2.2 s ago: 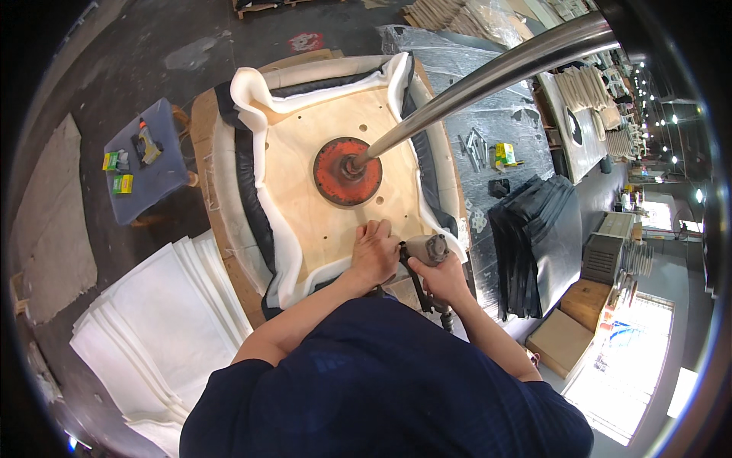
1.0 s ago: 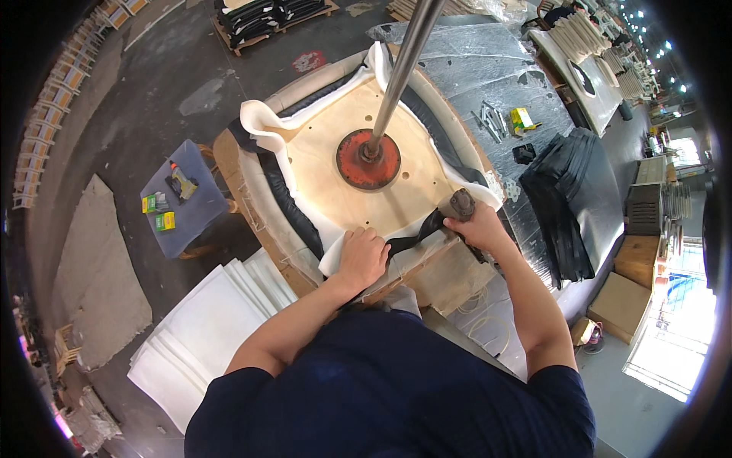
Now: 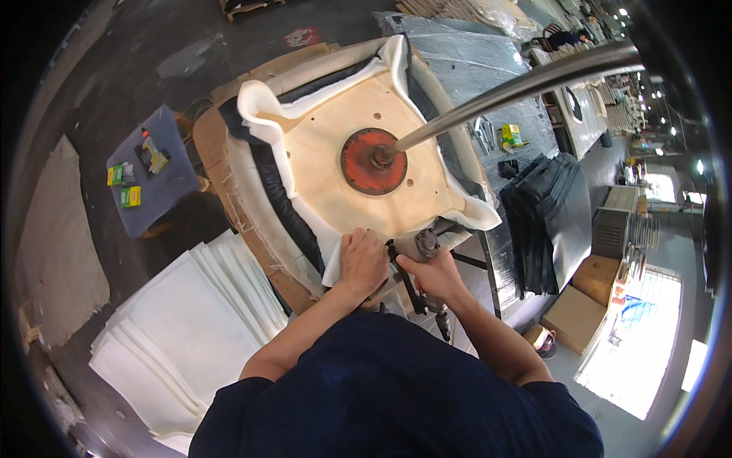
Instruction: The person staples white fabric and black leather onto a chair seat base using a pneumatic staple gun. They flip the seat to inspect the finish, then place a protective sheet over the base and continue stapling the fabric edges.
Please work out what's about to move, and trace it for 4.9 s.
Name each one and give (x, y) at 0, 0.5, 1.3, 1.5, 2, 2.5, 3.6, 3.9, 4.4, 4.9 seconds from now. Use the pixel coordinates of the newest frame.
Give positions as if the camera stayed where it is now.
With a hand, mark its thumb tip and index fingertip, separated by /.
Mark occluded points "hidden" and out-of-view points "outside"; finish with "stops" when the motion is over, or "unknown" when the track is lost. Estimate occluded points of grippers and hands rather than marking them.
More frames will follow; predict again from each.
pneumatic staple gun: (420, 254) (457, 259) (457, 232) (458, 230) (456, 232) (454, 236) (450, 235) (450, 238) (445, 237) (441, 240)
left hand: (386, 251)/(380, 253) (415, 239)/(410, 226) (428, 226)/(424, 224) (428, 225)/(426, 222) (429, 226)/(426, 223) (425, 230)/(421, 227) (422, 236)/(420, 228) (417, 238)/(412, 232) stops
right hand: (399, 261)/(404, 256) (441, 260)/(443, 255) (445, 238)/(454, 242) (444, 235)/(453, 240) (443, 237)/(452, 236) (442, 243)/(449, 243) (437, 241)/(444, 236) (436, 246)/(442, 245) (431, 243)/(439, 237) (426, 246)/(433, 239)

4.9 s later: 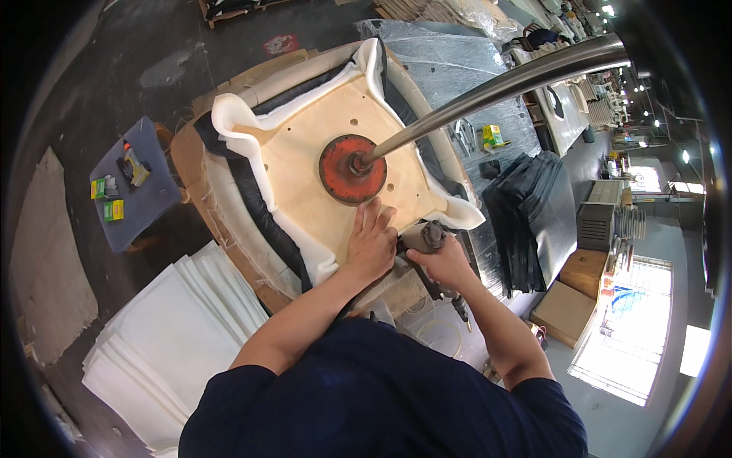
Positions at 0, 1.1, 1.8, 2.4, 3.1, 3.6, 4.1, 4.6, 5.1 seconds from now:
pneumatic staple gun: (423, 245) (426, 249) (419, 245) (417, 246) (411, 251) (439, 298) (476, 247) (473, 188) (464, 190)
black leather chair seat with plywood base: (342, 177) (341, 174) (339, 175) (341, 175) (342, 175) (339, 177) (356, 173) (346, 168) (339, 185)
padded swivel seat mould on a board: (331, 187) (331, 187) (331, 187) (331, 187) (331, 187) (334, 186) (364, 179) (363, 170) (363, 183)
left hand: (395, 242)/(392, 237) (387, 238)/(387, 225) (384, 233)/(383, 228) (380, 241)/(382, 221) (379, 246)/(380, 215) (389, 295)/(393, 261) (403, 255)/(394, 232) (390, 251)/(376, 229) (399, 253)/(383, 232)
right hand: (409, 251)/(415, 244) (409, 257)/(415, 255) (403, 252)/(412, 250) (401, 254)/(408, 253) (392, 257)/(400, 256) (426, 300)/(436, 286) (471, 240)/(474, 236) (469, 182)/(468, 181) (466, 179)/(465, 179)

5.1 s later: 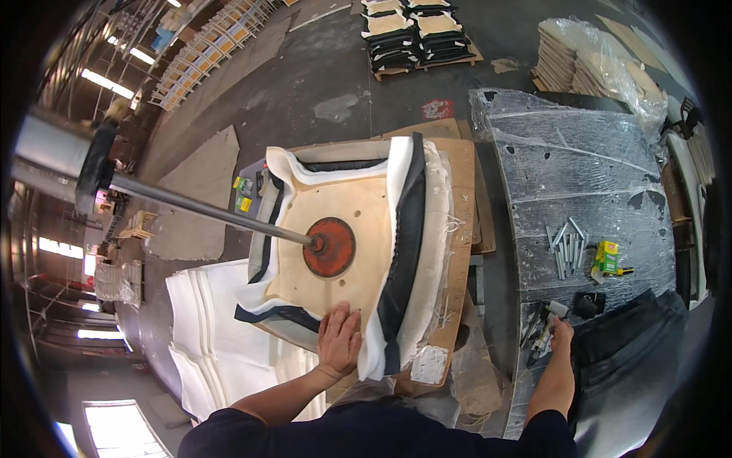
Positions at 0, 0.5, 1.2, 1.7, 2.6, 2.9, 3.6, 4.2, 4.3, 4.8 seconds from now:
black leather chair seat with plywood base: (332, 252) (349, 248) (337, 254) (331, 250) (336, 248) (345, 246) (330, 393) (316, 384) (382, 366) (488, 272)
padded swivel seat mould on a board: (352, 259) (366, 250) (353, 257) (350, 254) (357, 236) stops
left hand: (359, 335)/(357, 310) (344, 317)/(343, 296) (340, 321)/(338, 303) (339, 318)/(338, 303) (285, 280)/(275, 262) (290, 274)/(283, 266) (252, 309)/(261, 302) (188, 268)/(213, 246) (217, 221)/(242, 227) (346, 189)/(375, 188)
right hand: (554, 311)/(557, 311) (459, 261)/(484, 250) (442, 260)/(469, 249) (446, 256)/(472, 243) (404, 311)/(440, 299) (413, 315)/(432, 310) unknown

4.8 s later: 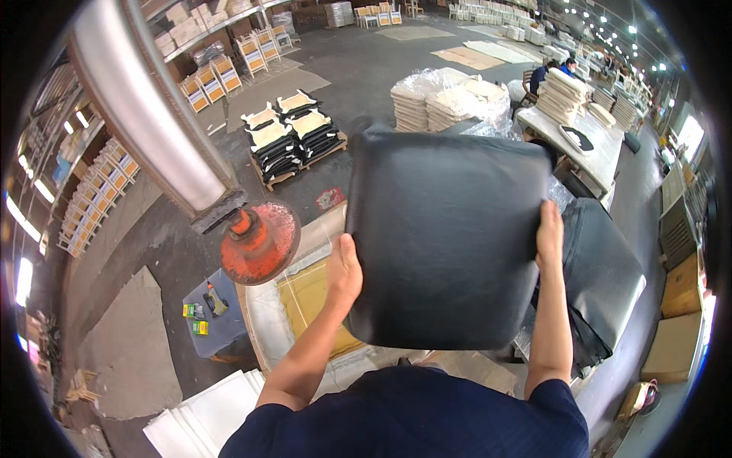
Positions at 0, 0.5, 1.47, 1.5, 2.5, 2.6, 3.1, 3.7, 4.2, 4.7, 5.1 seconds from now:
black leather chair seat with plywood base: (444, 238) (389, 279) (384, 281) (388, 279) (391, 296) (395, 293) (384, 291) (395, 295) (405, 294) (393, 287) (402, 298)
left hand: (345, 232)/(350, 237) (327, 280)/(310, 283) (332, 223)/(329, 237) (332, 225)/(329, 239) (323, 238)/(325, 255) (327, 236)/(330, 252) (322, 234)/(321, 250) (329, 232)/(331, 250) (320, 232)/(321, 237) (302, 231)/(304, 242) (308, 305)/(311, 308)
right hand: (547, 199)/(544, 195) (432, 240)/(437, 224) (352, 224)/(360, 214) (355, 222)/(363, 215) (406, 211)/(405, 214) (407, 203)/(412, 207) (374, 214)/(382, 217) (416, 202)/(423, 207) (505, 319)/(498, 320) (504, 279)/(493, 276) (500, 290)/(487, 287)

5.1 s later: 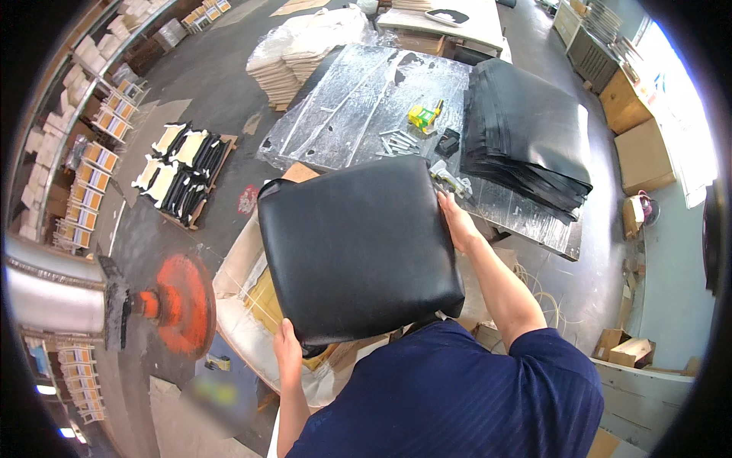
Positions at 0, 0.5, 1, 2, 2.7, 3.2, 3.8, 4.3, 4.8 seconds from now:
black leather chair seat with plywood base: (359, 252) (356, 248) (355, 249) (324, 277) (336, 277) (346, 255) (342, 268) (377, 203) (459, 196)
left hand: (282, 317)/(289, 316) (295, 227)/(256, 232) (249, 222)/(270, 226) (345, 331)/(323, 329) (351, 341)/(334, 334) (309, 287)/(269, 299) (296, 332)/(311, 320) (377, 282)/(327, 231) (491, 304)/(456, 224)
right hand: (448, 187)/(433, 191) (418, 240)/(444, 205) (420, 233)/(440, 198) (308, 325)/(289, 327) (253, 277)/(259, 270) (387, 174)/(397, 158) (385, 187)/(398, 186) (419, 193)/(415, 213) (449, 219)/(433, 239)

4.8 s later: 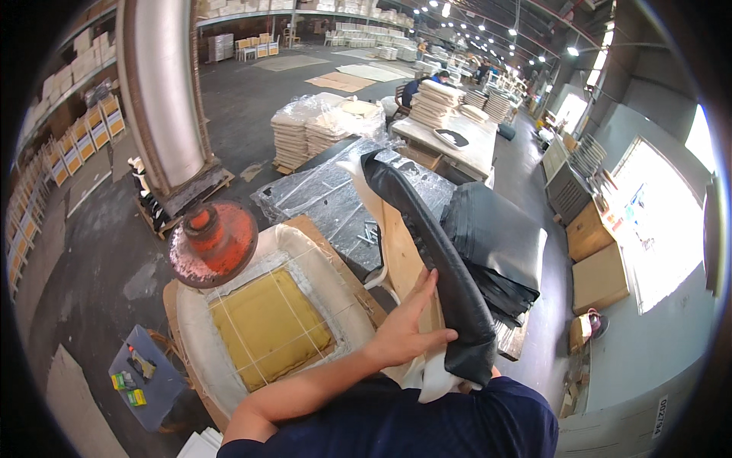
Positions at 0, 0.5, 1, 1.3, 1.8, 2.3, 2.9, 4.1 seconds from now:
black leather chair seat with plywood base: (429, 269) (361, 285) (332, 315) (325, 310) stops
left hand: (451, 329)/(432, 270) (331, 298)/(339, 284) (265, 338)/(274, 344) (254, 268)/(221, 258) (239, 253)/(246, 265) (235, 304)/(245, 313) (250, 362)/(277, 361) (250, 359)/(275, 354)
right hand: (412, 296)/(393, 313) (407, 285)/(392, 299) (397, 273)/(405, 274) (386, 272)/(397, 269) (398, 269)/(390, 273) (391, 258)/(391, 254) (398, 277)/(395, 280) (403, 290)/(399, 291)

